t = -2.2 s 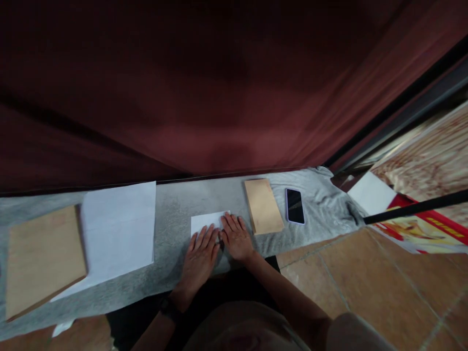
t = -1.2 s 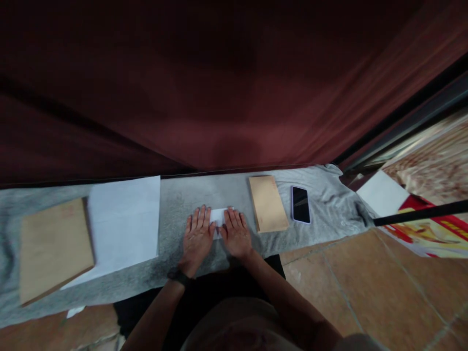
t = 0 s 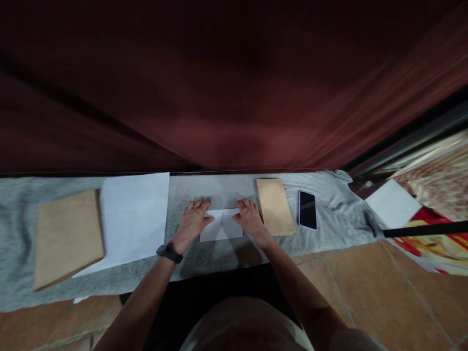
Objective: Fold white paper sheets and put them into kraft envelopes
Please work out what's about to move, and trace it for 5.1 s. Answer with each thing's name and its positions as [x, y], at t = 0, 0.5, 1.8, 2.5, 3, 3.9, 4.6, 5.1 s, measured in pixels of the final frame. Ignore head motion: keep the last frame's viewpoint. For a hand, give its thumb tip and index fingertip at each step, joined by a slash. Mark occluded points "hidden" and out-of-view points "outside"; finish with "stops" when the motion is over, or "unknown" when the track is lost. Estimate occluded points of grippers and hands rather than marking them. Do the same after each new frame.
folded white paper: [222, 224] [222, 204] [221, 229] stops
left hand: [210, 218]/[210, 209] [205, 209]/[204, 209] [227, 236]/[220, 219] [224, 237]/[225, 221] [226, 237]/[221, 220] [224, 241]/[220, 222] [209, 242]/[203, 223] [210, 242]/[204, 223]
right hand: [236, 215]/[235, 207] [239, 202]/[233, 202] [226, 236]/[224, 220] [234, 234]/[236, 219] [236, 234]/[238, 218] [230, 239]/[232, 222] [235, 240]/[239, 221] [229, 244]/[233, 226]

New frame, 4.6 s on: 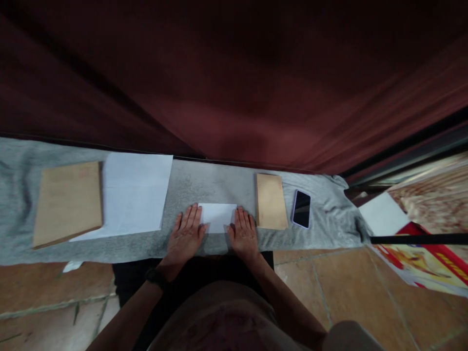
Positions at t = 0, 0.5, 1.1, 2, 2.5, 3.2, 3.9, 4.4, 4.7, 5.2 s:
left hand: [204, 226]/[200, 208] [205, 226]/[201, 207] [205, 226]/[201, 208] [202, 217]/[200, 211] [203, 206]/[206, 209] [211, 209]/[218, 205] [227, 224]/[228, 211] [218, 226]/[223, 209] [213, 225]/[214, 208] [214, 226]/[207, 209]
right hand: [229, 228]/[235, 211] [223, 231]/[229, 215] [225, 231]/[232, 214] [225, 231]/[231, 213] [229, 222]/[224, 208] [236, 215]/[237, 218] [233, 222]/[232, 222] [220, 224]/[221, 208] [221, 224]/[225, 209] [225, 223]/[229, 208]

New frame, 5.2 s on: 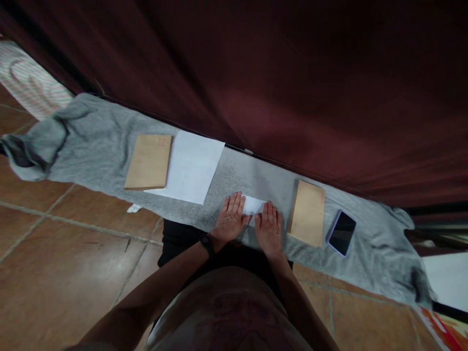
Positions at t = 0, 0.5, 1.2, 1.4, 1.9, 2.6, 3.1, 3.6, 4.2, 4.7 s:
folded white paper: [250, 210] [249, 208] [250, 209] [249, 209] [251, 210] [253, 211] [253, 212] [259, 200] [252, 211] [252, 210]
left hand: [248, 216]/[244, 199] [248, 217]/[246, 200] [240, 220]/[238, 200] [239, 221]/[237, 200] [238, 221]/[238, 201] [247, 214]/[244, 197] [246, 212]/[243, 196] [245, 192]/[247, 190] [232, 219]/[241, 215] [251, 217]/[254, 203]
right hand: [258, 217]/[265, 204] [253, 218]/[259, 204] [257, 218]/[267, 205] [258, 218]/[269, 205] [252, 229]/[259, 213] [254, 231]/[262, 215] [266, 209]/[263, 199] [276, 195]/[270, 195] [267, 231]/[260, 228] [254, 218]/[253, 204]

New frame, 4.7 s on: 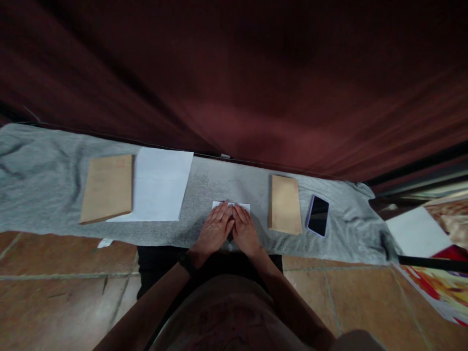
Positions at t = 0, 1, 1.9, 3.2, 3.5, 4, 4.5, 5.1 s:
left hand: [231, 222]/[231, 208] [224, 225]/[221, 207] [220, 228]/[218, 209] [229, 228]/[232, 213] [228, 229]/[230, 212] [220, 229]/[217, 213] [212, 229]/[223, 220] [219, 206]/[215, 205]
right hand: [235, 223]/[231, 209] [235, 223]/[236, 207] [237, 225]/[245, 209] [235, 226]/[234, 212] [237, 226]/[241, 211] [241, 227]/[249, 212] [240, 232]/[240, 217] [253, 207]/[251, 213]

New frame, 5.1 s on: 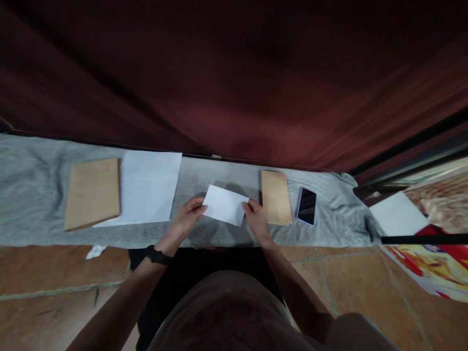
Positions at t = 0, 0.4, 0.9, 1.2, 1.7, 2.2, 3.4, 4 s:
kraft envelope: [93, 193] [93, 193] [93, 193] [93, 193] [93, 193] hidden [178, 199] [191, 208]
left hand: [209, 203]/[206, 202] [210, 205]/[207, 205] [209, 208]/[209, 204] [211, 211]/[209, 204] [128, 194]/[101, 191] unknown
right hand: [243, 202]/[242, 208] [237, 211]/[235, 210] [239, 208]/[237, 207] [240, 206]/[245, 195] [241, 206]/[244, 196] [240, 207]/[242, 198] unknown

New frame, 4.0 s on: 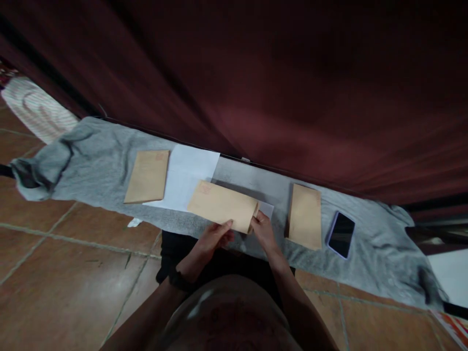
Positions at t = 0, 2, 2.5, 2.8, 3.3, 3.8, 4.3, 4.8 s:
folded white paper: [265, 211] [265, 211] [265, 211] [265, 211] [262, 210] [260, 210] [273, 204] [273, 215]
kraft envelope: [223, 207] [233, 229] [236, 231] [235, 229] [212, 210] stops
left hand: [233, 226]/[231, 231] [230, 247]/[247, 223] [228, 247]/[250, 228] [229, 243]/[248, 224] [214, 223]/[219, 196] [211, 222]/[212, 194] stops

